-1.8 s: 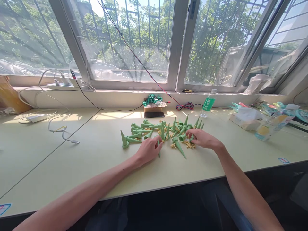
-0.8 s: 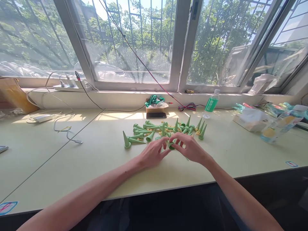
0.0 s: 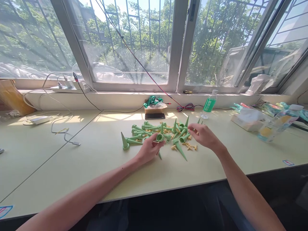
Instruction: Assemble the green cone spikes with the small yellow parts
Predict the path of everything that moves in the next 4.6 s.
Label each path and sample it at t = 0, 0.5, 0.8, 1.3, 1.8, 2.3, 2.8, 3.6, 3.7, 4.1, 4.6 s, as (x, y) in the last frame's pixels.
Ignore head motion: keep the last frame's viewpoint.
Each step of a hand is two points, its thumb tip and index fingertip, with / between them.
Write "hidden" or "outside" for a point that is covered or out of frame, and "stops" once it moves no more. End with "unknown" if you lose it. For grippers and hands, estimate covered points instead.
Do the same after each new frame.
green cone spike: (159, 139) (161, 139) (161, 141) (163, 141) (163, 142) (164, 143) stops
small yellow valve part: hidden hidden hidden hidden (180, 131) (168, 140) stops
left hand: (165, 141)/(163, 142) (165, 139)/(160, 141) (167, 141)/(163, 139) (167, 143)/(164, 133) (167, 143)/(163, 133) (168, 144)/(164, 135) (168, 145)/(166, 137) stops
right hand: (190, 130)/(189, 132) (188, 141)/(188, 144) (185, 143)/(185, 145) (185, 141)/(185, 143) (184, 134)/(180, 136) (171, 142)/(168, 143) (172, 140)/(168, 143) (171, 140)/(169, 143) (171, 140)/(169, 143) stops

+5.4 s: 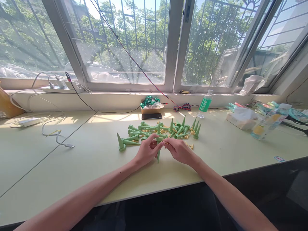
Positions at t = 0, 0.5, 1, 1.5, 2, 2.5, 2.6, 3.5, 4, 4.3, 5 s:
right hand: (166, 145)/(163, 145) (167, 144)/(166, 144) (168, 140)/(166, 140) (167, 143)/(165, 140) (167, 142)/(169, 148) (168, 142)/(171, 149) (168, 142)/(171, 150) (167, 142)/(172, 151) (167, 143)/(170, 151) (167, 145)/(171, 151) (165, 148)/(169, 155)

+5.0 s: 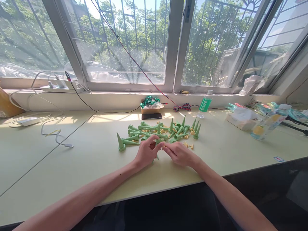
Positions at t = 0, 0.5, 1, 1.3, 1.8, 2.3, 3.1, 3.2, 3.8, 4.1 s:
right hand: (164, 148)/(168, 155) (166, 143)/(166, 150) (168, 141)/(174, 152) (168, 139)/(172, 149) (166, 143)/(164, 141) (167, 142)/(169, 149) (166, 143)/(164, 141) (165, 144)/(164, 141) (165, 145)/(165, 144) (167, 144)/(169, 149)

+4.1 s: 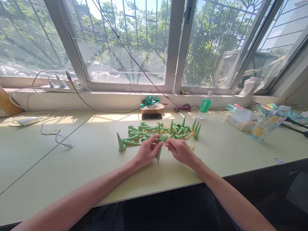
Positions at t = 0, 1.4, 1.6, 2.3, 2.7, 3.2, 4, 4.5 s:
left hand: (163, 143)/(163, 138) (163, 143)/(161, 139) (163, 144)/(162, 139) (166, 149)/(163, 137) (166, 148)/(163, 138) (166, 149)/(164, 139) (163, 151)/(164, 138) (163, 151)/(164, 139)
right hand: (167, 144)/(169, 150) (167, 144)/(165, 143) (167, 143)/(165, 146) (167, 143)/(170, 150) (166, 144)/(171, 152) stops

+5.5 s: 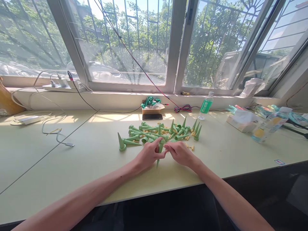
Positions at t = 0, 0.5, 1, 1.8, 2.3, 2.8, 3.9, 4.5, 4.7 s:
small yellow valve part: hidden hidden (166, 147) (165, 146) (166, 146) (166, 145) (167, 142) stops
right hand: (166, 146)/(170, 154) (166, 145)/(171, 154) (166, 144)/(172, 154) (167, 144)/(173, 153) (167, 143)/(172, 153) (168, 141)/(170, 154) (168, 142)/(173, 150) (169, 140)/(174, 154) (169, 139)/(173, 151)

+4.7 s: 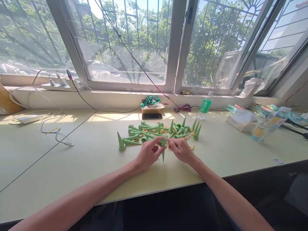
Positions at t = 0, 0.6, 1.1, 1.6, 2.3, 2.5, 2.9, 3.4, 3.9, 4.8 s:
left hand: (166, 147)/(165, 140) (164, 144)/(162, 138) (164, 146)/(164, 138) (164, 141)/(162, 136) (165, 146)/(165, 140) (165, 144)/(163, 138) (164, 143)/(163, 139) (165, 145)/(164, 139) (164, 142)/(163, 136) (165, 146)/(165, 139)
right hand: (168, 139)/(172, 151) (167, 143)/(165, 142) (168, 141)/(171, 150) (165, 145)/(165, 143) (168, 141)/(172, 150) (167, 142)/(168, 142) (167, 145)/(166, 145) (167, 143)/(169, 149) (166, 142)/(167, 145) (168, 142)/(171, 150)

